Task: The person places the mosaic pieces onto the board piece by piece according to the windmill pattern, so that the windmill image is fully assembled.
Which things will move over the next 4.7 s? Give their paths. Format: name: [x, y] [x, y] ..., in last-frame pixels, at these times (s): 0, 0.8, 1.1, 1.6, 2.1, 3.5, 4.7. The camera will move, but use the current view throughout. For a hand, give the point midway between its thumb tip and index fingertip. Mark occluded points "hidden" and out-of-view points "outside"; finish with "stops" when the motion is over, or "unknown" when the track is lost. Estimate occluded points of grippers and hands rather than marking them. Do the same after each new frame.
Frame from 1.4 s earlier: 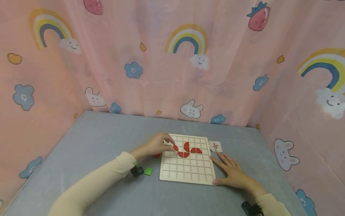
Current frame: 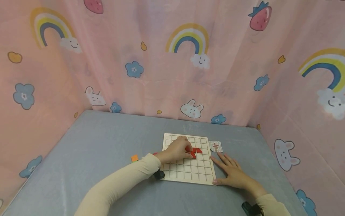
left hand: [197, 154] [197, 155] [197, 155] [197, 155] [197, 155] [191, 153] [162, 153]

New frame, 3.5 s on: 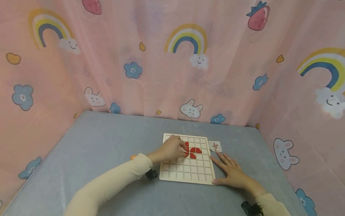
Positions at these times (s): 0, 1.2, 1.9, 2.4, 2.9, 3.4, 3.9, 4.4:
red quarter-circle tile: [155, 154] [155, 154] [156, 155] [156, 154] [159, 153] [167, 154] [178, 159] [186, 161]
left hand: [191, 153] [161, 153] [162, 156] [162, 155] [164, 153] [173, 154] [184, 159] [193, 160]

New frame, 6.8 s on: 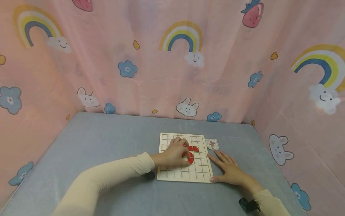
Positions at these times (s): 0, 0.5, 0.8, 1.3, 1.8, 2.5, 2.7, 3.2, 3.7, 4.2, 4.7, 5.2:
left hand: [193, 161] [194, 161] [194, 161] [198, 158] [198, 158] [199, 157] [198, 156] [183, 144] [155, 146] [139, 163] stops

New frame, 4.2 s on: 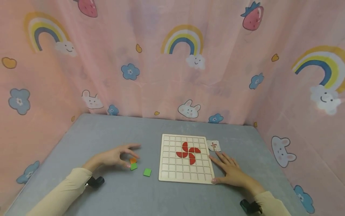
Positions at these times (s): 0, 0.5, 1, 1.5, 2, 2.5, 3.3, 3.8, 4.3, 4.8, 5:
green square tile: [134, 166] [133, 166] [134, 166] [134, 165] [135, 165] [138, 161] [162, 156] [174, 157] [181, 156] [186, 158] [186, 158]
left hand: [141, 163] [140, 167] [140, 166] [140, 166] [140, 166] [143, 161] [167, 157] [178, 158] [185, 157] [190, 158] [190, 159]

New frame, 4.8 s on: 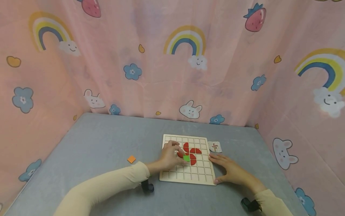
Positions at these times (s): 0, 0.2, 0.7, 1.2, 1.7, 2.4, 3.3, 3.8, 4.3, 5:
left hand: [191, 159] [191, 160] [191, 161] [191, 161] [191, 161] [191, 161] [191, 162] [191, 160] [176, 144] [139, 154]

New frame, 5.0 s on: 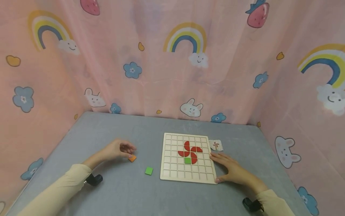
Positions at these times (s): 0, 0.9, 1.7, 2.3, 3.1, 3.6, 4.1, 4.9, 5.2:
orange square tile: [133, 158] [132, 159] [133, 159] [137, 158] [155, 158] [169, 161] [182, 164] [189, 166] [189, 166]
left hand: [140, 153] [138, 157] [137, 158] [141, 157] [159, 158] [173, 161] [186, 164] [193, 167] [193, 167]

